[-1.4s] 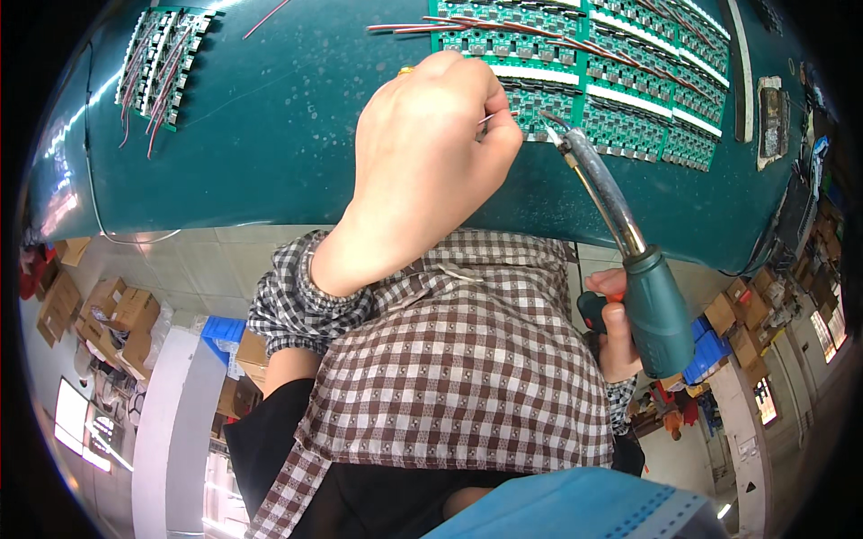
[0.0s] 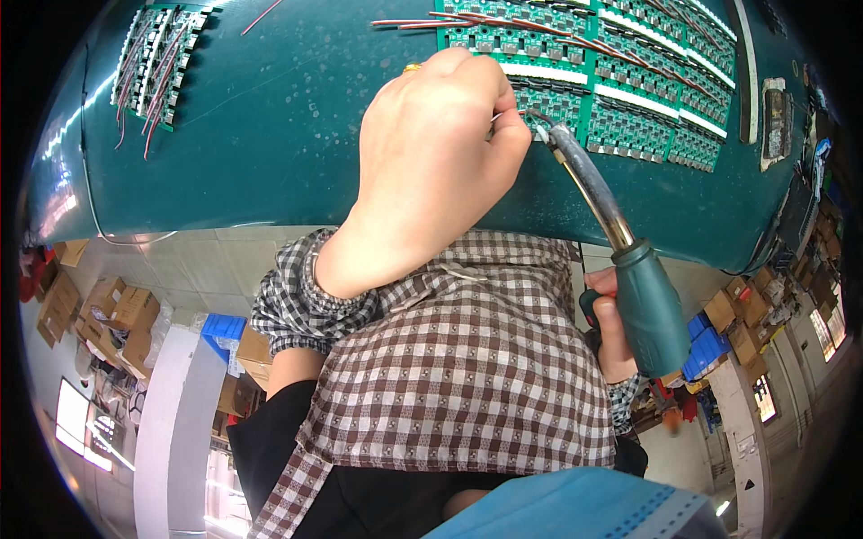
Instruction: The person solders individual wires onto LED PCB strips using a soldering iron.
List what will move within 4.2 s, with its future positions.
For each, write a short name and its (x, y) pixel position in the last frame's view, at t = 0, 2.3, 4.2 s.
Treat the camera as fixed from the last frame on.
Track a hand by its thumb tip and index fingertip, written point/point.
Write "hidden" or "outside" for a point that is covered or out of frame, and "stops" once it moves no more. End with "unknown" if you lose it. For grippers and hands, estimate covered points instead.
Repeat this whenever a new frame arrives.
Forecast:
right hand: (573, 301)/(606, 271) (578, 308)/(625, 264) (578, 307)/(620, 265)

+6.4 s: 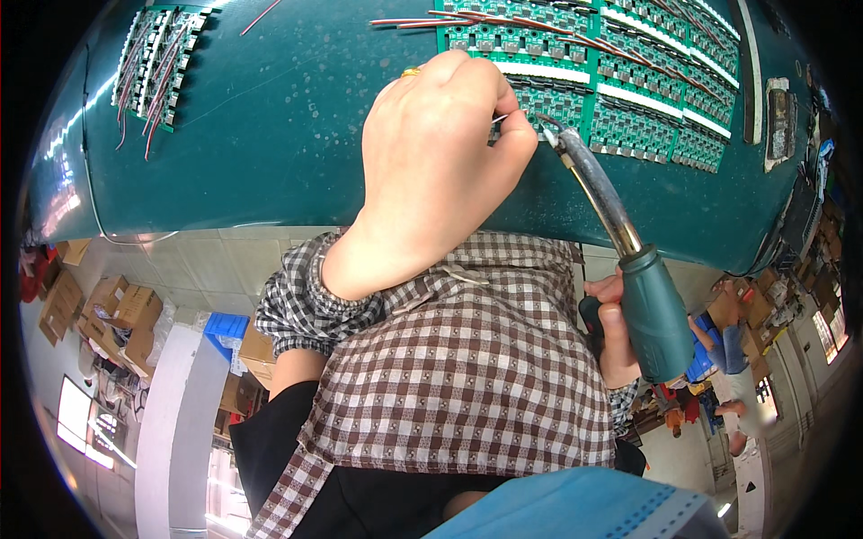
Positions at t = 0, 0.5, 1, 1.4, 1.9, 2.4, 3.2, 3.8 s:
green soldering gun: (643, 267) (683, 253) (703, 226) (703, 236) (703, 242) (696, 256) (660, 255) (653, 255)
short red, black and white wire: (495, 121) (486, 120) (442, 112) (442, 112) (442, 112) hidden hidden hidden
short red, black and white wire: (262, 16) (262, 16) (275, 25) (291, 23) (283, 18) (502, 106) (511, 106) (511, 107)
left hand: (502, 112)/(498, 110) (497, 116)/(496, 105) (271, 23)/(254, 21) (291, 20)/(271, 17) (287, 15)/(269, 13) (492, 104)/(494, 95) (512, 103)/(508, 99) (518, 103)/(513, 99)
right hand: (603, 303)/(607, 284) (650, 292)/(651, 244) (678, 264)/(673, 221) (679, 269)/(672, 226) (682, 277)/(673, 232) (672, 293)/(668, 245) (633, 293)/(635, 243) (623, 292)/(624, 246)

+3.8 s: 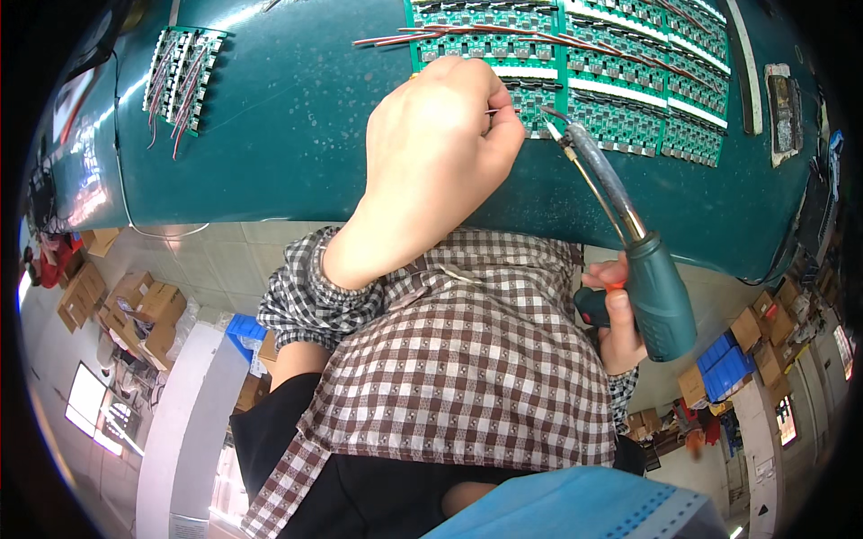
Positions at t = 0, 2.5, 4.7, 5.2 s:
right hand: (614, 293)/(619, 247) (600, 293)/(607, 255) stops

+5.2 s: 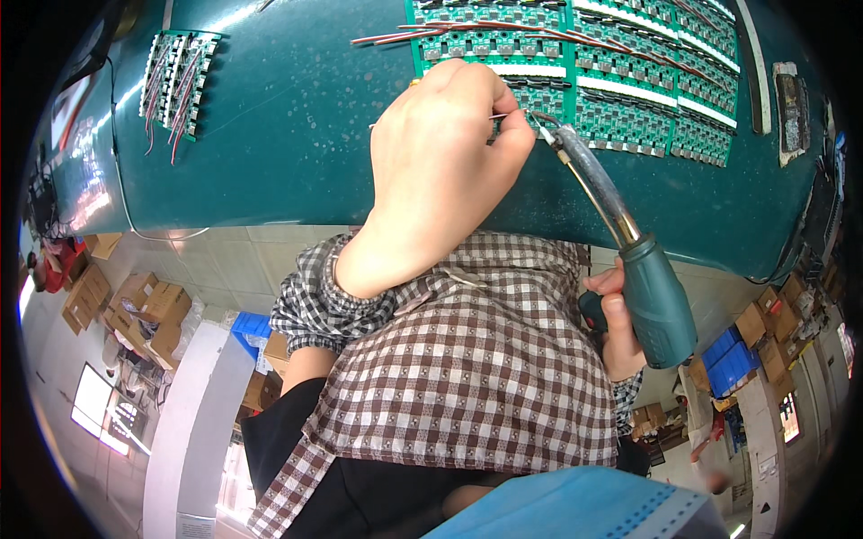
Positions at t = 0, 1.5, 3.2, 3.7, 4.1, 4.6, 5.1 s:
green soldering gun: (642, 257) (642, 258) (645, 260) (639, 258) (640, 260) (654, 260) (811, 344)
short red, black and white wire: (494, 117) (494, 118) (497, 119) (497, 118) (496, 119) (503, 112) (448, 123)
left hand: (502, 113)/(498, 109) (501, 114)/(498, 109) (505, 114)/(501, 108) (505, 114)/(502, 109) (503, 115)/(500, 110) (513, 109)/(510, 103) (473, 118)/(465, 117)
right hand: (604, 297)/(613, 255) (600, 294)/(611, 257) (606, 294)/(607, 271) (601, 295)/(603, 276) (603, 296)/(612, 261) (612, 296)/(617, 262) (796, 310)/(802, 293)

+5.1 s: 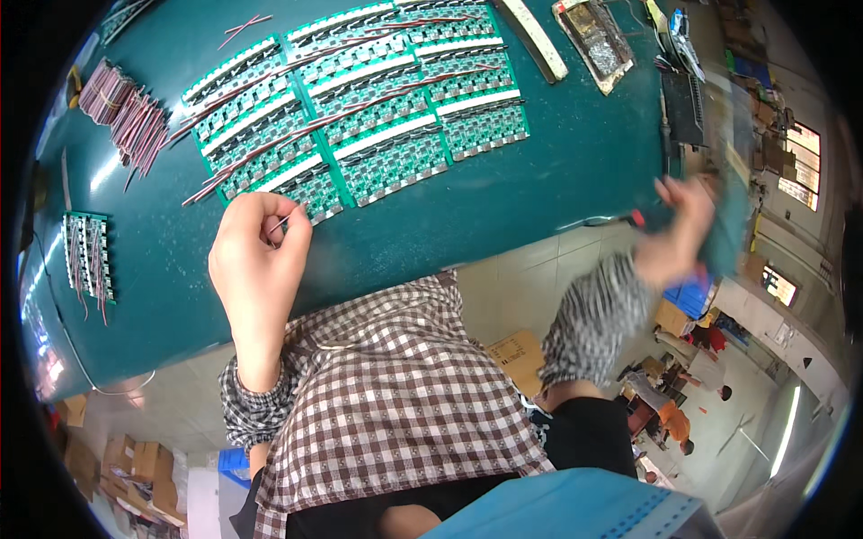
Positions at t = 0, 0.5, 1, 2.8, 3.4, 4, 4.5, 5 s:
green soldering gun: (728, 209) (618, 182) (508, 234) (511, 251) (508, 246) (498, 247) (496, 248) (506, 247)
short red, black and white wire: (276, 228) (296, 211) (310, 208) hidden (312, 209) stops
left hand: (293, 215)/(286, 217) (313, 202)/(302, 199) (314, 201)/(307, 202) unknown
right hand: (690, 194)/(689, 175) (625, 215)/(586, 193) (497, 285)/(490, 256) (478, 314)/(488, 272) (485, 297)/(484, 273) (478, 300)/(480, 285) (477, 299)/(480, 288) (482, 299)/(485, 281)

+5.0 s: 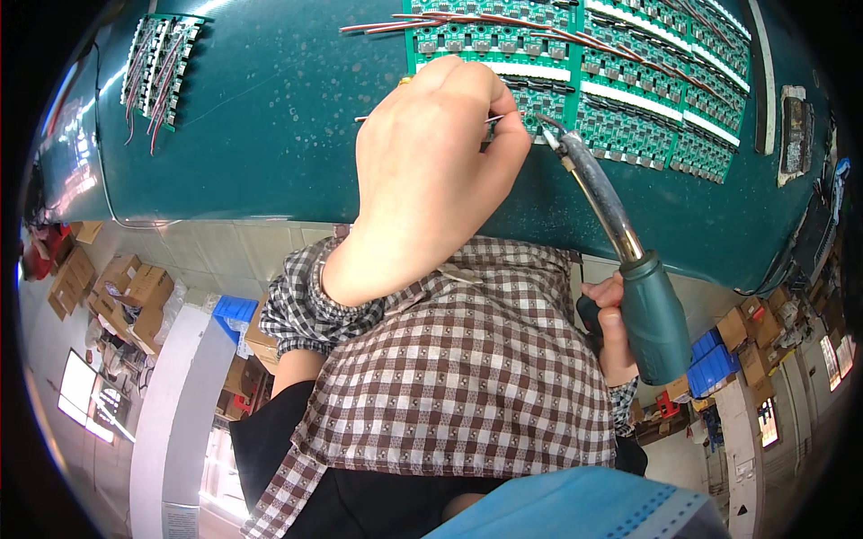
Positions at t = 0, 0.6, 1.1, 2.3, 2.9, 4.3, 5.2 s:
green soldering gun: (643, 274) (662, 271) (689, 270) (691, 265) (698, 263) (701, 271) (707, 267)
short red, black and white wire: (489, 121) (484, 122) (494, 117) (478, 121) (471, 118) (487, 122) (447, 115)
left hand: (498, 117)/(496, 108) (495, 116)/(492, 110) (488, 129)/(497, 115) (468, 161)/(505, 129) (472, 163)/(518, 131) (464, 162)/(511, 131) outside
right hand: (600, 309)/(603, 287) (620, 307)/(618, 277) (655, 303)/(653, 266) (653, 301)/(659, 255) (663, 297)/(666, 256) (666, 303)/(674, 259) (675, 292)/(677, 250)

